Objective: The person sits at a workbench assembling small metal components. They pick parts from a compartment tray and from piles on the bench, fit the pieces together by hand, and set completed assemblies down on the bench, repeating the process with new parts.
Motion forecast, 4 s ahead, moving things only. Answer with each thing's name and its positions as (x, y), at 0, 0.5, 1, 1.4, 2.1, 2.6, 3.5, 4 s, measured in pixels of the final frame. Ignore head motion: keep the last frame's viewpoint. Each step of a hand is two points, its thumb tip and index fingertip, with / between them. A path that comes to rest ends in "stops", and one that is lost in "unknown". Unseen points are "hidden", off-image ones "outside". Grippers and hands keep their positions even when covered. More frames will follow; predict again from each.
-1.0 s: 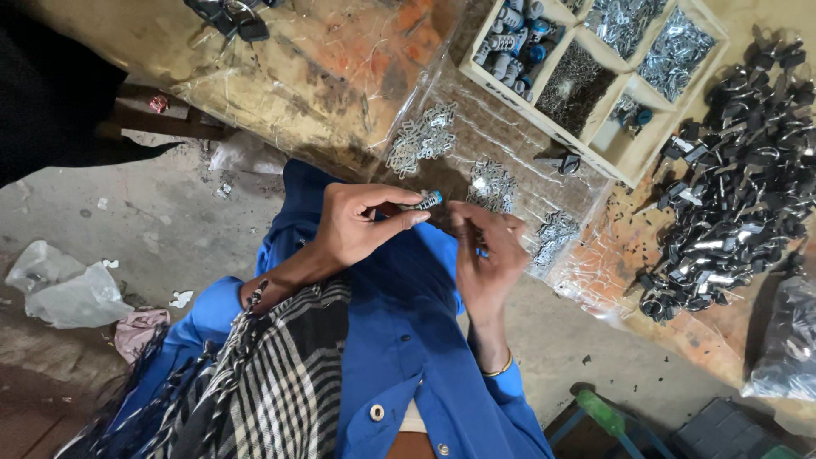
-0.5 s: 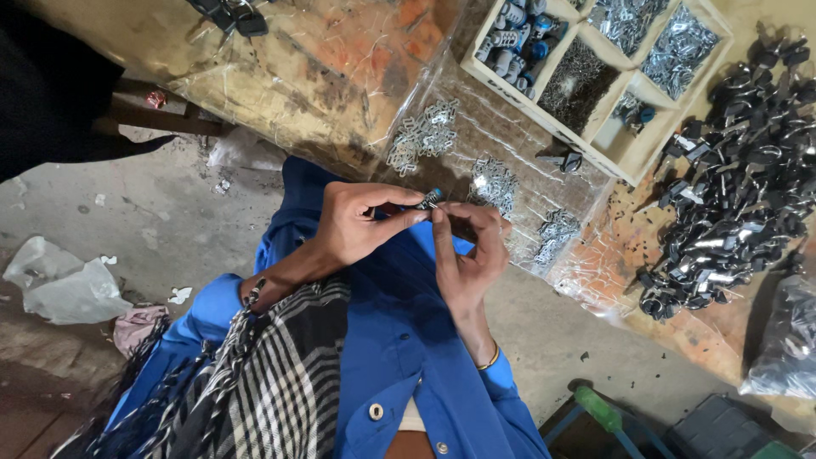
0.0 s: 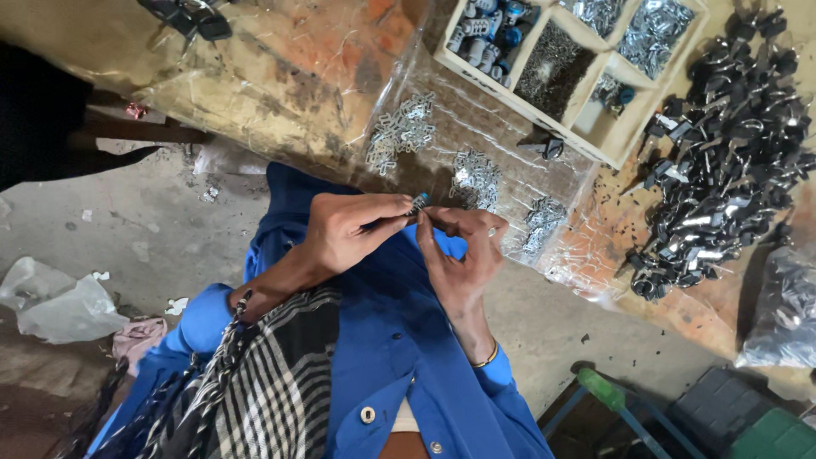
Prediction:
blue-capped metal lock cylinder: (417, 205) (418, 209) (425, 207) (431, 212) (445, 239) (438, 222) (440, 219) (444, 232)
left hand: (404, 220)/(406, 204) (405, 224)/(406, 204) (414, 222)/(413, 201) (419, 226)/(418, 207) (431, 252)/(434, 233) (425, 237)/(424, 218) (426, 234)/(426, 215) (427, 245)/(433, 229)
right hand: (420, 216)/(441, 211) (458, 237)/(486, 221) (455, 236)/(466, 231) (440, 229)/(457, 219) (510, 247)/(525, 240) (486, 258)/(515, 246) (450, 234)/(478, 227) (435, 244)/(454, 226)

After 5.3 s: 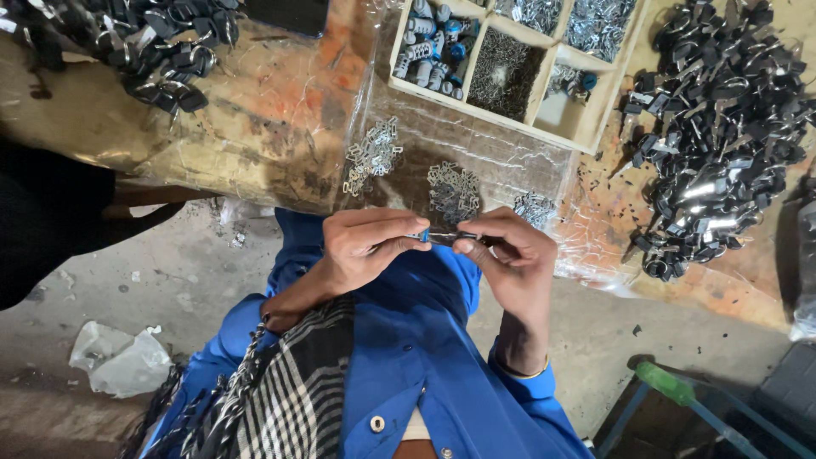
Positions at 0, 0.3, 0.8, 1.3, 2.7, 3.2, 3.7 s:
blue-capped metal lock cylinder: (418, 236) (418, 280) hidden hidden hidden hidden hidden
blue-capped metal lock cylinder: hidden hidden hidden hidden hidden (487, 19) (521, 2)
left hand: (421, 242)/(419, 218) (410, 285)/(411, 251) (373, 238)/(350, 275) (416, 177)/(426, 158) (442, 42)/(447, 27) (492, 33)/(496, 9) (505, 18)/outside
right hand: (457, 248)/(462, 228) (443, 281)/(440, 270) (705, 141)/(726, 126) (633, 183)/(657, 169) (523, 167)/(521, 147) (508, 77)/(517, 64) (536, 21)/(547, 9)

